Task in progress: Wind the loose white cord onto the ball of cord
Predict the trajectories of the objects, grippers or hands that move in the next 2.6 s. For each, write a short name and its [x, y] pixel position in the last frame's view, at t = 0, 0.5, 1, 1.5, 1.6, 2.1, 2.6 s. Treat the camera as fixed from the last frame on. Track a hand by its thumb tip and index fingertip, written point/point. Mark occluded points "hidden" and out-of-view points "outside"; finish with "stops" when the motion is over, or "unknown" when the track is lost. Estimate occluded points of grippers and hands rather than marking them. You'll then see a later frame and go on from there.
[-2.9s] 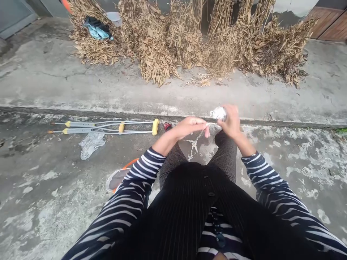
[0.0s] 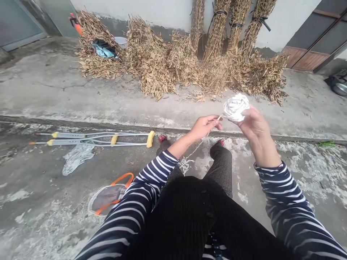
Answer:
ball of white cord: [236, 108] [237, 107] [289, 79] [232, 111] [232, 113] [249, 104] [231, 117]
left hand: [223, 120]/[223, 122] [217, 124]/[218, 127] [199, 140]/[200, 142] [217, 119]/[218, 126] [216, 124]/[215, 129] [204, 134]/[206, 137] [212, 131]/[213, 136]
right hand: [238, 114]/[234, 102] [239, 115]/[238, 101] [291, 90]/[296, 75] [233, 116]/[231, 104] [236, 118]/[233, 106] [253, 111]/[256, 94] [233, 123]/[235, 110]

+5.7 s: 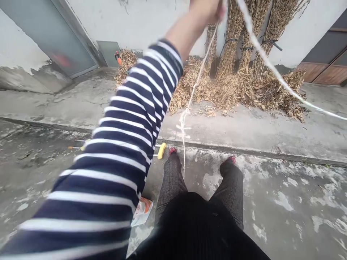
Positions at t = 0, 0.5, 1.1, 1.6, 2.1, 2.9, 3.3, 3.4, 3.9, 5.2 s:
ball of white cord: hidden hidden [319, 134] [262, 133] [255, 133] [247, 123] [238, 126] [233, 131] [219, 149] [240, 180]

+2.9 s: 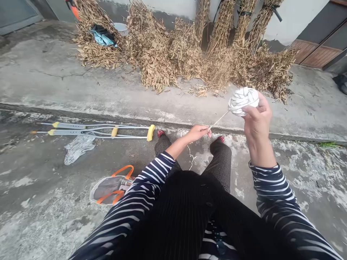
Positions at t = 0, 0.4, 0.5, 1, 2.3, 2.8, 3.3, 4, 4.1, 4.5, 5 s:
ball of white cord: [243, 101] [232, 105] [227, 111] [212, 129] [231, 157] [246, 143] [220, 147] [219, 150] [219, 150] [224, 145] [217, 146]
left hand: [210, 130]/[211, 135] [211, 136]/[211, 141] [211, 134]/[211, 139] [207, 129]/[209, 131] [191, 118]/[190, 118] [195, 129]/[196, 130] [214, 139]/[218, 138] [209, 135]/[210, 139] [206, 133]/[208, 137] [211, 141]/[214, 133] [202, 131]/[202, 135]
right hand: [240, 108]/[248, 92] [229, 111]/[237, 97] [223, 117]/[229, 105] [210, 138]/[210, 122] [235, 160]/[224, 150] [247, 143]/[240, 132] [222, 150]/[218, 139] [220, 153]/[214, 141] [221, 152]/[215, 141] [228, 146]/[220, 135] [222, 148]/[214, 136]

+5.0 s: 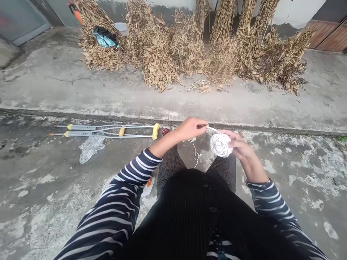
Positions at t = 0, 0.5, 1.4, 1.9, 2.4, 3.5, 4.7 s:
ball of white cord: [221, 144] [220, 139] [215, 140] [220, 134] [222, 138] [309, 116] [266, 127]
left hand: [205, 129]/[205, 133] [201, 126]/[197, 129] [201, 113]/[193, 115] [211, 126]/[213, 121] [213, 125]/[209, 131] [189, 123]/[186, 126] [209, 121]/[211, 120]
right hand: [226, 147]/[218, 134] [223, 141]/[216, 128] [218, 143]/[212, 130] [224, 136]/[218, 122] [229, 140]/[220, 126] [326, 122]/[330, 109] [280, 127]/[266, 112]

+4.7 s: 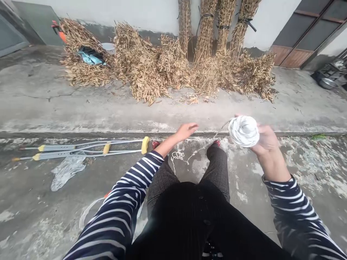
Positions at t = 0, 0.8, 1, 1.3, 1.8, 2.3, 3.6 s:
ball of white cord: [243, 131] [235, 129] [232, 122] [243, 112] [293, 80] [225, 115] [202, 139]
left hand: [197, 130]/[199, 129] [202, 134]/[203, 138] [193, 138]/[194, 140] [189, 140]/[189, 143] [181, 145]/[182, 144] [211, 124]/[213, 129] [196, 130]/[194, 137]
right hand: [254, 131]/[242, 119] [243, 128]/[232, 117] [241, 123]/[234, 112] [251, 114]/[247, 100] [293, 88]/[299, 69] [231, 116]/[225, 106] [203, 141]/[201, 131]

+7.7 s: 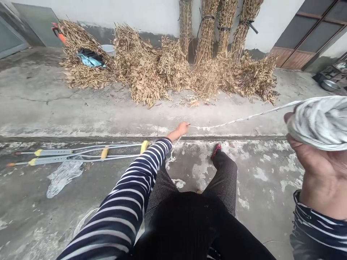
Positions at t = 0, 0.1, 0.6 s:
ball of white cord: [321, 123] [290, 121] [236, 113]
left hand: [190, 128]/[193, 129] [204, 134]/[208, 133] [224, 114]/[224, 120]
right hand: [329, 123]/[341, 108] [300, 125]/[305, 105] [244, 110]/[244, 103]

